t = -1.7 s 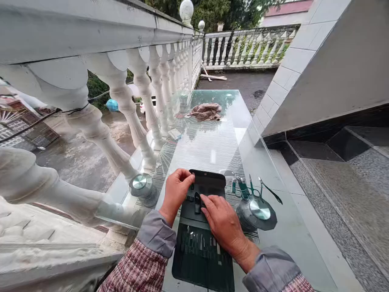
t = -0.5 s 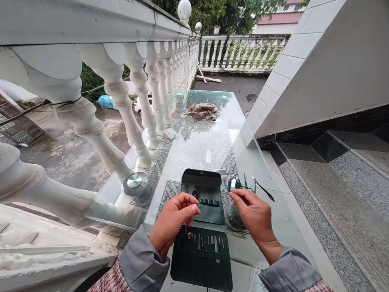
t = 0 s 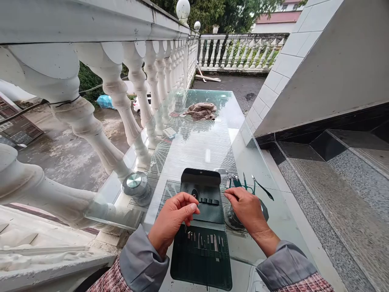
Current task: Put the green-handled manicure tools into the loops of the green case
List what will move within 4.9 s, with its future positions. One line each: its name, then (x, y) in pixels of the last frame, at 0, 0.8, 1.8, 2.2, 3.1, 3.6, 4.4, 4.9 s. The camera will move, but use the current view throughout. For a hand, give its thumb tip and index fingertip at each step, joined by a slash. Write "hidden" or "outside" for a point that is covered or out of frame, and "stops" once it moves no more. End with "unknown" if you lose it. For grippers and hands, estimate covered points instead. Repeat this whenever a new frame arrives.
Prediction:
green manicure case: (201, 228) (201, 228) (200, 227) (200, 213) (197, 210) stops
left hand: (198, 205)/(196, 206) (197, 204)/(196, 205) (191, 217)/(196, 209) (194, 210)/(196, 200) (207, 260)/(203, 261) (213, 258)/(200, 258) (203, 253)/(202, 256) (205, 257)/(206, 253)
right hand: (227, 191)/(225, 195) (228, 187)/(224, 186) (221, 216)/(215, 209) (216, 207)/(208, 199) (220, 230)/(217, 230) (216, 223)/(214, 227) (198, 219)/(205, 210) (194, 214)/(200, 201)

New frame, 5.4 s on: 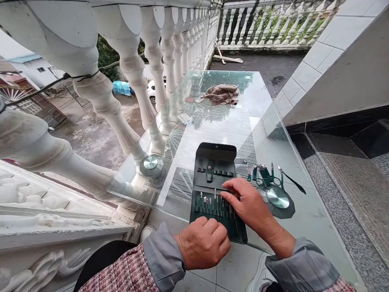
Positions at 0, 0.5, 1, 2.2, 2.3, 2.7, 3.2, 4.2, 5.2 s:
left hand: (222, 240)/(222, 238) (222, 236)/(224, 231) (233, 258)/(240, 243) (235, 257)/(244, 244) (235, 257)/(244, 244) (235, 257)/(247, 245) (236, 256)/(249, 245) (236, 256)/(248, 244) (238, 259)/(249, 247)
right hand: (224, 191)/(223, 189) (230, 191)/(230, 193) (224, 196)/(231, 190) (233, 195)/(237, 189) (232, 201)/(235, 190) (231, 199)/(234, 188) (236, 195)/(237, 183) (233, 192)/(236, 199) (231, 191)/(235, 199)

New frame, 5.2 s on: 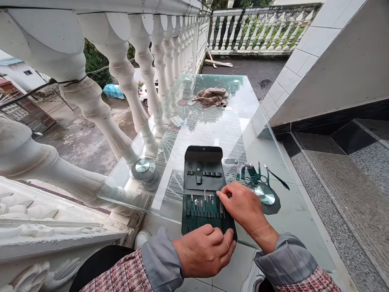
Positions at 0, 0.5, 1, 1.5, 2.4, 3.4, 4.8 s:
left hand: (226, 257)/(237, 244) (227, 256)/(236, 243) (226, 256)/(235, 244) (222, 228)/(218, 209) (213, 218)/(211, 200) (227, 256)/(234, 242) (225, 253)/(233, 238)
right hand: (221, 191)/(224, 199) (222, 193)/(223, 199) (223, 195)/(224, 201) (223, 198)/(222, 202) (226, 186)/(229, 190) (225, 201)/(225, 202) (221, 196)/(220, 196)

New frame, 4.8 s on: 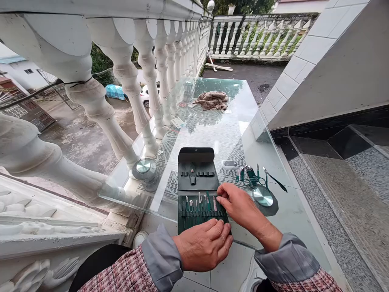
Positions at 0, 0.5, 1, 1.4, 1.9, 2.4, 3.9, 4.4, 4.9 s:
right hand: (221, 197)/(220, 197) (222, 195)/(223, 197) (223, 193)/(225, 197) (224, 194)/(224, 197) (223, 193)/(223, 197) (221, 190)/(227, 197) (223, 190)/(224, 195) (223, 190)/(225, 195) (226, 193)/(228, 197)

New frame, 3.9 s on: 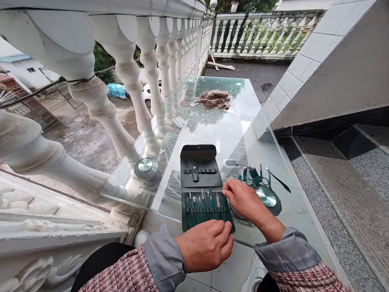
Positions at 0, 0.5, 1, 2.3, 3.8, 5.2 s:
flat green manicure tool: hidden hidden (225, 201) (222, 203) (259, 205) hidden
right hand: (225, 190)/(226, 194) (226, 190)/(228, 195) (229, 192)/(231, 197) (223, 191)/(224, 195) (255, 190)/(257, 195) (217, 191)/(219, 194)

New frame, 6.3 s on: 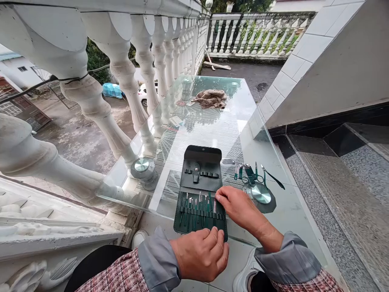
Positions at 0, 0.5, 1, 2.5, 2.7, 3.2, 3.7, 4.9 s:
green-handled metal nail file: (215, 208) (217, 205) (216, 207) (219, 198) (228, 188) (250, 205) hidden (248, 209)
thin green-handled manicure pick: hidden hidden hidden (215, 201) (215, 201) (215, 201) (214, 200) (235, 198)
right hand: (219, 195)/(219, 202) (219, 189)/(222, 195) (217, 195)/(221, 202) (218, 187)/(221, 194) (234, 175)/(235, 183) (246, 190)/(250, 195) (216, 202)/(222, 207) (254, 203)/(254, 207)

